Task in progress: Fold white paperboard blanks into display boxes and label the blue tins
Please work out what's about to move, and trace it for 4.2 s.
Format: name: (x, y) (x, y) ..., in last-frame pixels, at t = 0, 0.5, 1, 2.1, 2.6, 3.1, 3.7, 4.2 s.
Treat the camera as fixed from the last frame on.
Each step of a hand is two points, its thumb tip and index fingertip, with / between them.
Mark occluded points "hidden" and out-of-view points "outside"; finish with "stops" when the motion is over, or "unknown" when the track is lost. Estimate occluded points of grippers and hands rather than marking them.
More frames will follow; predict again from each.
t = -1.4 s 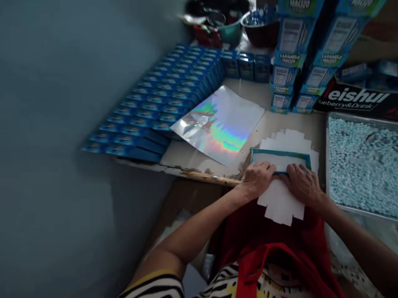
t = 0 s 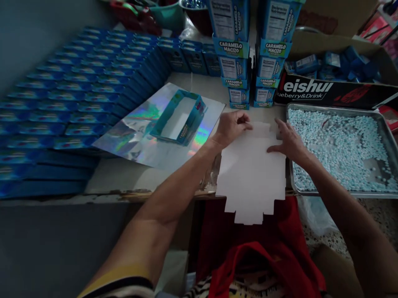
white and blue paperboard display box: (252, 170) (245, 183) (250, 189) (262, 202) (266, 201) (225, 188) (228, 180) (244, 220)
left hand: (252, 127)/(248, 122) (218, 147)/(222, 132) (234, 161)/(243, 148) (247, 161)/(249, 148) (243, 163)/(242, 149) (199, 193)/(190, 175) (197, 190)/(191, 181) (178, 198)/(204, 179)
right hand: (266, 150)/(275, 118) (267, 151)/(270, 137) (261, 150)/(257, 148) (259, 154)/(257, 155) unknown

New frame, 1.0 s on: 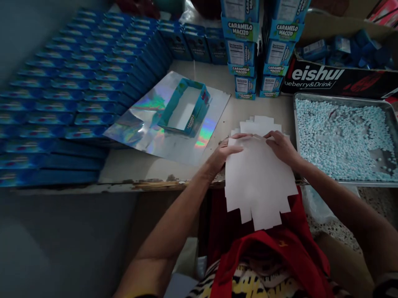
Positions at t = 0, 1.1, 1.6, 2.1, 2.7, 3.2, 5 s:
white and blue paperboard display box: (259, 178) (271, 191) (275, 190) (235, 178) (238, 170) (256, 206) (269, 198)
left hand: (244, 151)/(252, 138) (255, 152)/(257, 139) (251, 154)/(250, 140) (212, 181)/(202, 164) (208, 179)/(202, 171) (195, 185)/(215, 168) (243, 171)/(241, 156)

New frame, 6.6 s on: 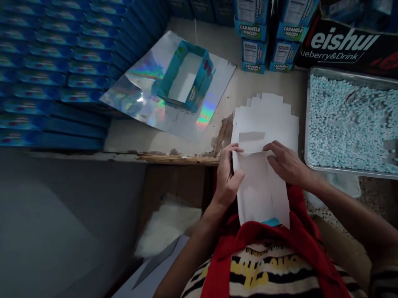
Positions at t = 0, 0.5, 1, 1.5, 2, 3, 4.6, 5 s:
white and blue paperboard display box: (262, 182) (267, 174) (269, 177) (272, 176) (264, 178) (248, 175) (256, 139) (252, 155)
left hand: (239, 172)/(240, 152) (250, 155)/(248, 140) (242, 157)/(249, 146) (249, 157)/(253, 153) (244, 142)/(245, 138) (221, 153)/(223, 150) (252, 152)/(249, 150) (253, 130)/(250, 138)
right hand: (271, 156)/(262, 152) (273, 146)/(268, 131) (272, 141)/(264, 128) (254, 143)/(255, 143) (258, 141)/(256, 142) (269, 163)/(268, 126) (265, 157)/(265, 149) (283, 145)/(273, 146)

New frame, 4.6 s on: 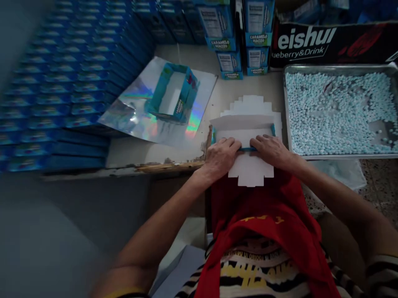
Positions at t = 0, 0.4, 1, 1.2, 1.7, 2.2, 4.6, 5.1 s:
white and blue paperboard display box: (243, 137) (238, 150) (242, 135) (240, 134) (241, 135) (242, 140) (160, 77) (160, 77)
white and blue paperboard display box: (251, 161) (251, 161) (251, 161) (251, 161) (251, 161) (251, 161) (233, 154) (244, 151)
left hand: (240, 149)/(238, 149) (236, 128)/(234, 136) (231, 132)/(229, 135) (235, 132)/(230, 132) (237, 150)/(233, 146) (239, 154)/(231, 153) (199, 121)/(217, 113) (232, 119)/(231, 106)
right hand: (253, 152)/(253, 145) (264, 138)/(255, 140) (251, 134)/(247, 134) (250, 143)/(243, 141) (248, 145)/(251, 144) (251, 155)/(254, 148) (257, 117)/(259, 110) (256, 117)/(255, 120)

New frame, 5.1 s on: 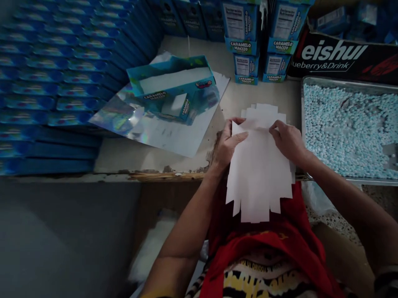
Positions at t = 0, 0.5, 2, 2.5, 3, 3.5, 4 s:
white and blue paperboard display box: (258, 170) (263, 174) (262, 170) (245, 166) (249, 180) (265, 193) (267, 194)
left hand: (247, 133)/(247, 118) (247, 120)/(247, 119) (240, 133)/(240, 120) (182, 176)/(166, 178) (222, 178)/(220, 160) (247, 169)/(255, 159) (253, 168)/(256, 161)
right hand: (271, 131)/(269, 133) (274, 129)/(267, 119) unknown

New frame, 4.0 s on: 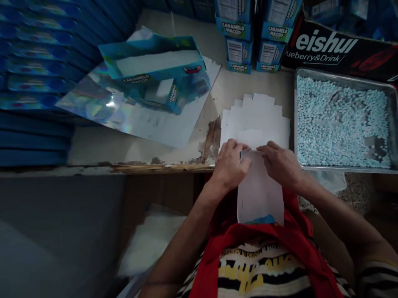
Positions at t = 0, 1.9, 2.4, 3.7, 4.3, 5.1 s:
white and blue paperboard display box: (260, 182) (248, 154) (250, 145) (247, 138) stops
left hand: (246, 159)/(249, 152) (239, 166)/(239, 170) (248, 154)/(242, 152) (248, 121)/(255, 114) (246, 146)/(242, 148) (241, 154)/(240, 153)
right hand: (269, 158)/(257, 154) (213, 137)/(218, 137) (261, 168)/(254, 159) (270, 147)/(261, 149) (260, 156)/(257, 149) (254, 159)/(257, 150)

